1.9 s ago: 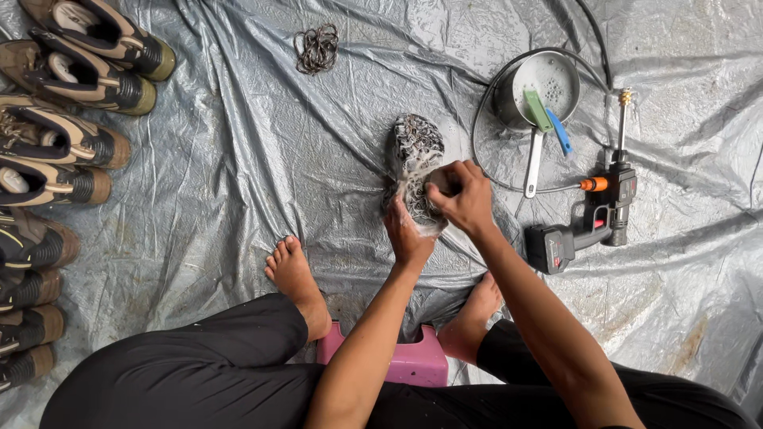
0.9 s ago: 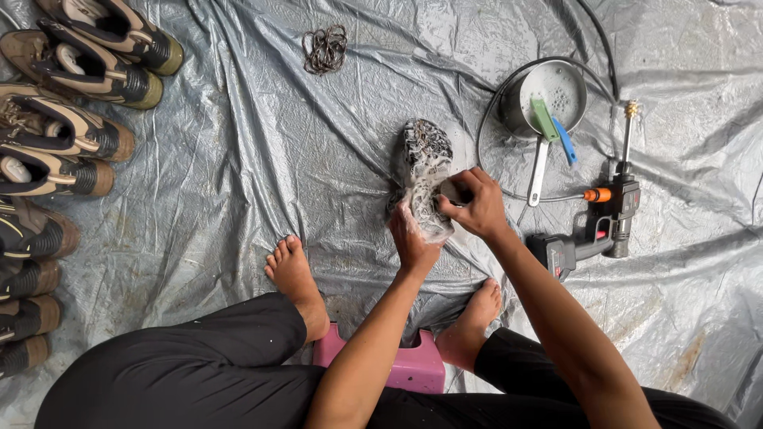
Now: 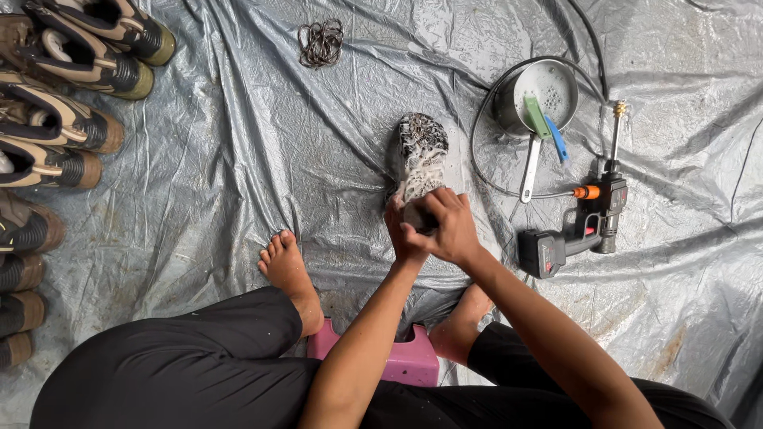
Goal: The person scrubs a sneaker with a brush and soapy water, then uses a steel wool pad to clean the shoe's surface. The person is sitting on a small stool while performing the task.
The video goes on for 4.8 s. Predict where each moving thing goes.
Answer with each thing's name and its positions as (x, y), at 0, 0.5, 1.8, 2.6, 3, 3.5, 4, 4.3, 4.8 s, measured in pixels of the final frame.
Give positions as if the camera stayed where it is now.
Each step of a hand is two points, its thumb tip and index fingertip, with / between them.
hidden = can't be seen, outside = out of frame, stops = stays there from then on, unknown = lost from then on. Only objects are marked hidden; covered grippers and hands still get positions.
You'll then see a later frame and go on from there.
dark wooden scrub brush: (421, 213) (429, 194) (408, 203) (413, 210) (419, 206) (438, 177) (426, 199) (406, 181) (412, 179)
left hand: (436, 208)/(409, 189) (427, 212)/(391, 175) (414, 218)/(393, 185) (414, 219)/(399, 180) (423, 218)/(395, 175) (422, 215)/(395, 174) (431, 205)/(396, 166) (423, 198)/(399, 168) (434, 209)/(406, 182)
right hand: (403, 228)/(417, 207) (410, 196)/(426, 186) (390, 220)/(400, 197) (395, 226)/(405, 205) (402, 222)/(412, 200) (421, 179)/(435, 167) (418, 211)/(425, 189) (397, 186)/(402, 168) (402, 186)/(408, 173)

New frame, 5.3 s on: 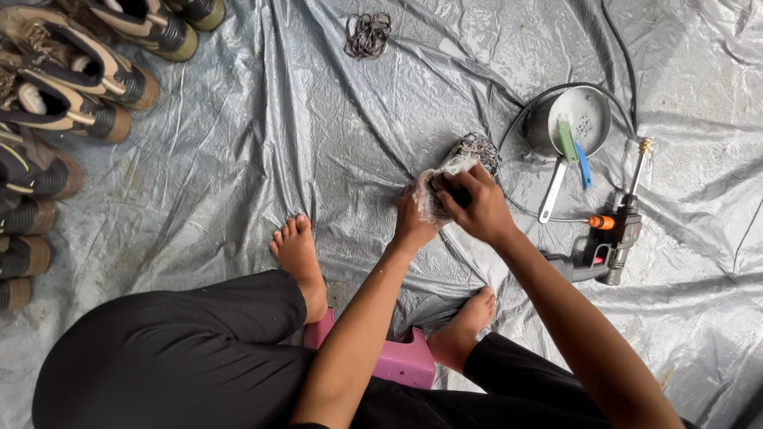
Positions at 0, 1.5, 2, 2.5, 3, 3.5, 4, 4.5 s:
soapy sneaker: (457, 174) (460, 172) (465, 173) (465, 179) (472, 176) (469, 171) (468, 179) (472, 173)
dark wooden scrub brush: (452, 191) (482, 196) (487, 195) (480, 191) (451, 178) (446, 170) (432, 155) (442, 156)
left hand: (456, 215)/(435, 172) (454, 212)/(433, 168) (455, 215)/(438, 166) (458, 221)/(440, 174) (458, 221)/(443, 191) (454, 214)/(437, 184) (455, 226)/(436, 192) (460, 223)/(439, 192)
right hand: (439, 195)/(446, 180) (471, 200)/(477, 189) (475, 198)/(481, 189) (467, 192)/(473, 181) (440, 181)/(449, 168) (433, 172)/(443, 160) (421, 158)/(435, 148) (429, 159)/(441, 149)

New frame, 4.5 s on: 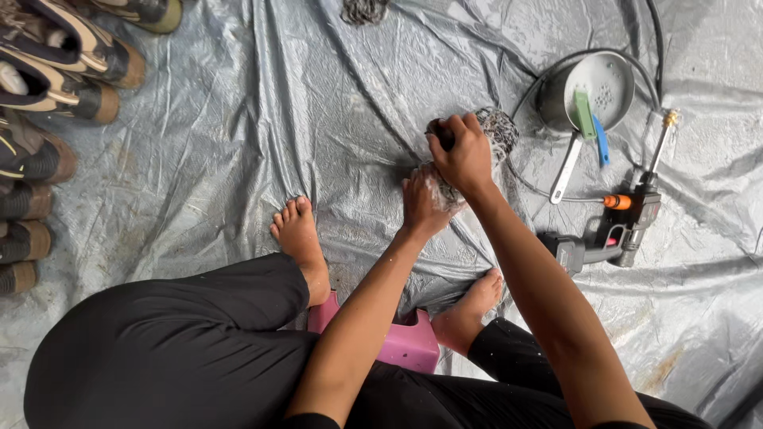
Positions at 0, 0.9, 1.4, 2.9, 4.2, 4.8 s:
soapy sneaker: (475, 153) (477, 157) (476, 159) (451, 137) (469, 140) (465, 140)
dark wooden scrub brush: (442, 135) (439, 144) (443, 145) (441, 164) (438, 136) (443, 165)
left hand: (462, 206)/(440, 173) (462, 205)/(443, 173) (460, 204)/(443, 169) (423, 171)/(417, 140) (445, 182)/(433, 154) (428, 177)/(421, 141)
right hand: (429, 139)/(441, 127) (427, 148)/(439, 137) (430, 150)/(444, 136) (428, 172)/(437, 157) (425, 136)/(439, 125) (430, 175)/(440, 161)

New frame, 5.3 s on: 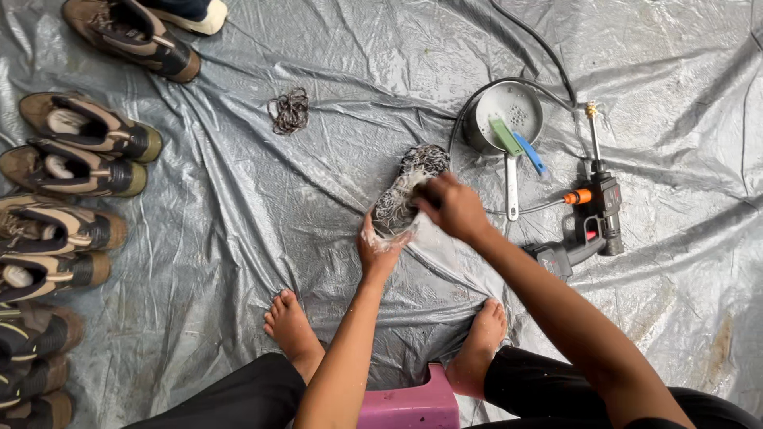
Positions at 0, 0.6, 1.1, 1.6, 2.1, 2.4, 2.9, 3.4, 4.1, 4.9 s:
soapy sneaker: (409, 189) (409, 190) (412, 195) (413, 201) (411, 199) (414, 201) (416, 205) (403, 203) (417, 211) (377, 203)
dark wooden scrub brush: (427, 193) (473, 144) (410, 226) (390, 214) (405, 216) (409, 221) (411, 212) (397, 244) (440, 202) (519, 110)
left hand: (410, 229)/(374, 204) (420, 238)/(382, 198) (409, 245)/(384, 200) (408, 238)/(390, 212) (410, 242)/(380, 203) (412, 245)/(385, 208) (411, 247)/(384, 215) (392, 251)/(369, 226) (419, 233)/(399, 241) (351, 182)/(348, 174)
right hand: (417, 205)/(425, 192) (466, 151)/(468, 143) (403, 234)/(399, 221) (384, 219)/(381, 205) (397, 222)/(396, 209) (401, 227)/(398, 214) (402, 215)/(406, 203) (385, 253)/(387, 239) (429, 203)/(449, 195) (520, 113)/(526, 111)

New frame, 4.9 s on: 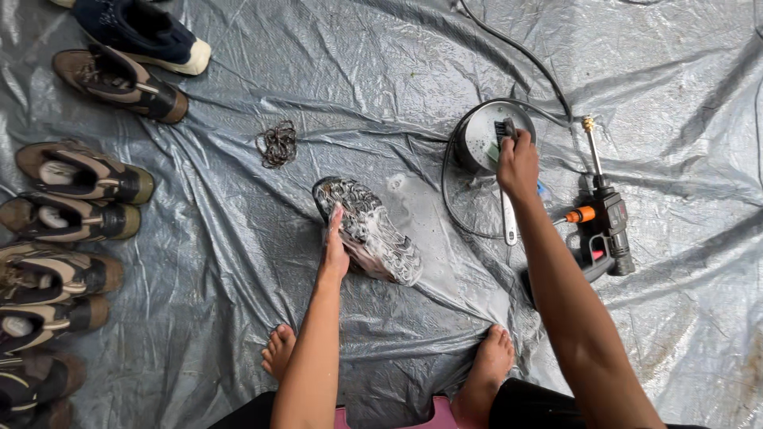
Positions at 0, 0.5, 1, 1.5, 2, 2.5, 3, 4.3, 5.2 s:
soapy sneaker: (368, 231) (370, 251) (385, 288) (398, 320) (390, 314) (393, 300) (386, 297) (381, 295) (418, 320)
dark wooden scrub brush: (505, 131) (425, 222) (398, 292) (402, 280) (386, 298) (400, 283) (393, 287) (393, 275) (403, 278)
left hand: (340, 213)/(337, 203) (343, 240)/(346, 230) (335, 256)/(339, 244) (333, 282)/(365, 260) (323, 285)/(356, 258) (335, 278)/(360, 251) (331, 280)/(354, 254) (361, 271)/(354, 281) (359, 252)/(396, 252)
right hand: (507, 135)/(513, 131) (426, 214)/(428, 203) (392, 300)/(397, 283) (397, 290)/(403, 277) (380, 314)/(386, 295) (394, 295)/(402, 277) (387, 301)/(399, 284) (390, 269)/(398, 267) (397, 287)/(403, 272)

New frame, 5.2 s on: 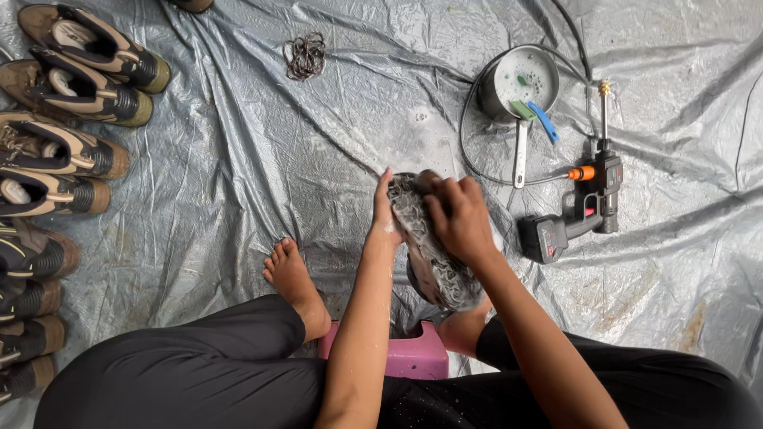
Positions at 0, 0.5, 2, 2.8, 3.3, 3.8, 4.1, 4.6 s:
soapy sneaker: (434, 242) (438, 227) (465, 235) (440, 222) (464, 234) (439, 215) (444, 219) (453, 224)
dark wooden scrub brush: (435, 191) (425, 201) (452, 158) (421, 189) (450, 149) (417, 194) (425, 184) (452, 151)
left hand: (390, 168)/(421, 178) (386, 163)/(412, 166) (412, 157)/(448, 162) (396, 165)/(429, 168) (416, 151)/(455, 154) (390, 148)/(424, 148) (398, 155)/(424, 164) (416, 144)/(446, 147)
right hand: (428, 199)/(436, 185) (418, 214)/(429, 197) (443, 167)/(453, 153) (415, 202)/(420, 185) (440, 157)/(451, 144) (407, 205)/(412, 189) (415, 194)/(423, 179) (443, 162)/(455, 149)

